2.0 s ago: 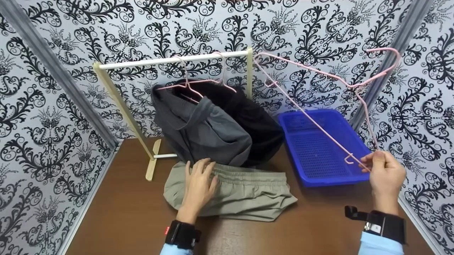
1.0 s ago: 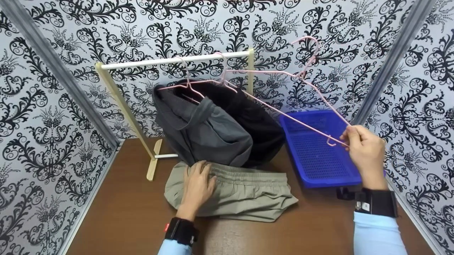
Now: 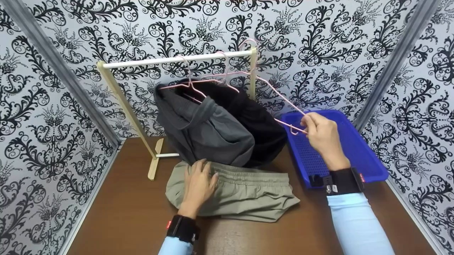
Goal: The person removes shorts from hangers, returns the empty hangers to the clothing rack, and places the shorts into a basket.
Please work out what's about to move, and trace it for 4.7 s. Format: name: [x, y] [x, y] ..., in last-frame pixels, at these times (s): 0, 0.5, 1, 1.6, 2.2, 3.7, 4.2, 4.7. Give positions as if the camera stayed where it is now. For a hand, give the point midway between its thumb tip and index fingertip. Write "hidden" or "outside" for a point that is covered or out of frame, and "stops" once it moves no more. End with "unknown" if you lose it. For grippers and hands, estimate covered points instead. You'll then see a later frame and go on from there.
khaki shorts: [234, 192] [234, 192] [234, 192] [234, 192] [234, 192] [233, 189] [241, 200] [253, 198]
right hand: [306, 121] [302, 123] [310, 124] [283, 159] [256, 178] [240, 191] [262, 182] [281, 177]

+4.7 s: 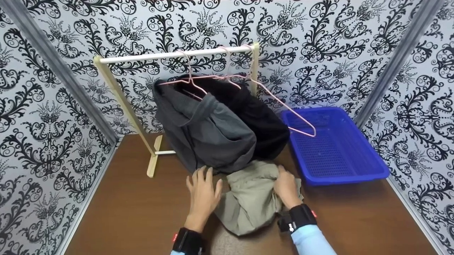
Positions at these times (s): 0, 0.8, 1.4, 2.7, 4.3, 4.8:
khaki shorts: [254, 196] [263, 192] [254, 197] [271, 191] hidden hidden
left hand: [218, 175] [218, 175] [219, 175] [229, 174] [248, 172] [251, 172]
right hand: [282, 174] [292, 169] [260, 189] [291, 180] unknown

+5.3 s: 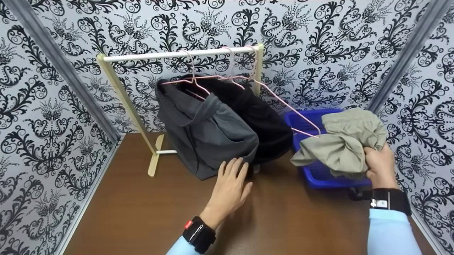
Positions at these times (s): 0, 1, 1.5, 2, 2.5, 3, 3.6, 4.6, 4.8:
khaki shorts: [343, 143] [332, 151] [323, 155] [326, 157] [325, 155] [328, 153] [329, 159] stops
left hand: [251, 174] [253, 180] [253, 181] [251, 183] [242, 183] [229, 173] [211, 154] [193, 113] [189, 106]
right hand: [365, 144] [355, 151] [337, 156] [327, 162] [321, 161] [318, 158] [284, 144] [256, 127] [252, 124]

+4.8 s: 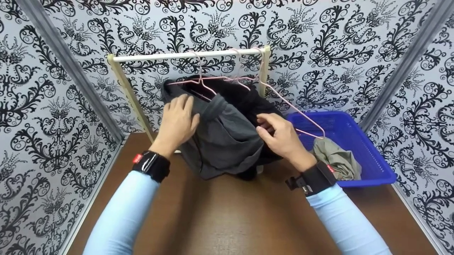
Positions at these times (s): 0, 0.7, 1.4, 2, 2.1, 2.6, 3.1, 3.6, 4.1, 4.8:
dark gray shorts: [215, 132] [215, 132] [213, 131] [214, 131] [213, 130] [214, 128] [218, 131] [226, 138] [231, 148] [234, 162]
pink wire hanger: [201, 82] [201, 82] [201, 82] [202, 82] [202, 81] [202, 78] [210, 80] [219, 91] [229, 106] [232, 131]
left hand: [196, 106] [185, 99] [182, 104] [181, 106] [180, 106] [177, 102] [178, 102] [177, 108] [179, 117] [181, 131]
right hand: [258, 124] [248, 125] [246, 128] [250, 124] [250, 123] [255, 121] [262, 125] [273, 135] [282, 147] [288, 163]

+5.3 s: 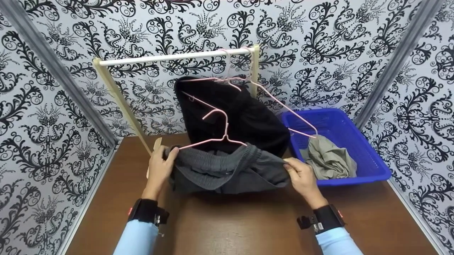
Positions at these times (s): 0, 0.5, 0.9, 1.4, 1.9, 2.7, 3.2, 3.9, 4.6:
dark gray shorts: [227, 170] [227, 166] [228, 167] [226, 175] [227, 181] [226, 183] [226, 181] [224, 179] [220, 180]
pink wire hanger: [226, 139] [228, 133] [233, 132] [241, 144] [245, 153] [244, 154] stops
left hand: [175, 152] [169, 152] [170, 149] [177, 151] [183, 155] [181, 152] [177, 149] [170, 147] [162, 149]
right hand: [284, 165] [290, 161] [291, 159] [285, 177] [281, 182] [280, 189] [278, 187] [278, 190] [280, 191]

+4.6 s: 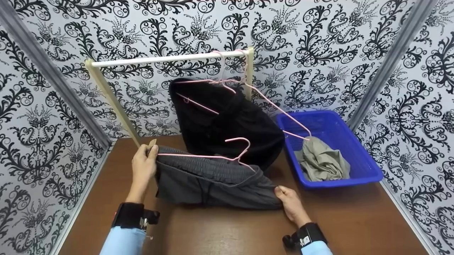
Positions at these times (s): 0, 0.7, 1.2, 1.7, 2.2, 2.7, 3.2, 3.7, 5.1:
dark gray shorts: [215, 183] [214, 184] [216, 186] [220, 190] [222, 191] [224, 192] stops
pink wire hanger: [237, 159] [236, 161] [239, 158] [241, 158] [242, 158] [247, 150] [245, 150] [242, 145] [219, 149]
left hand: [155, 152] [156, 156] [163, 155] [168, 164] [176, 167] [185, 169] [184, 164] [185, 160] [209, 148]
right hand: [274, 193] [276, 192] [277, 191] [275, 189] [275, 189] [275, 188] [276, 188] [277, 185] [278, 181]

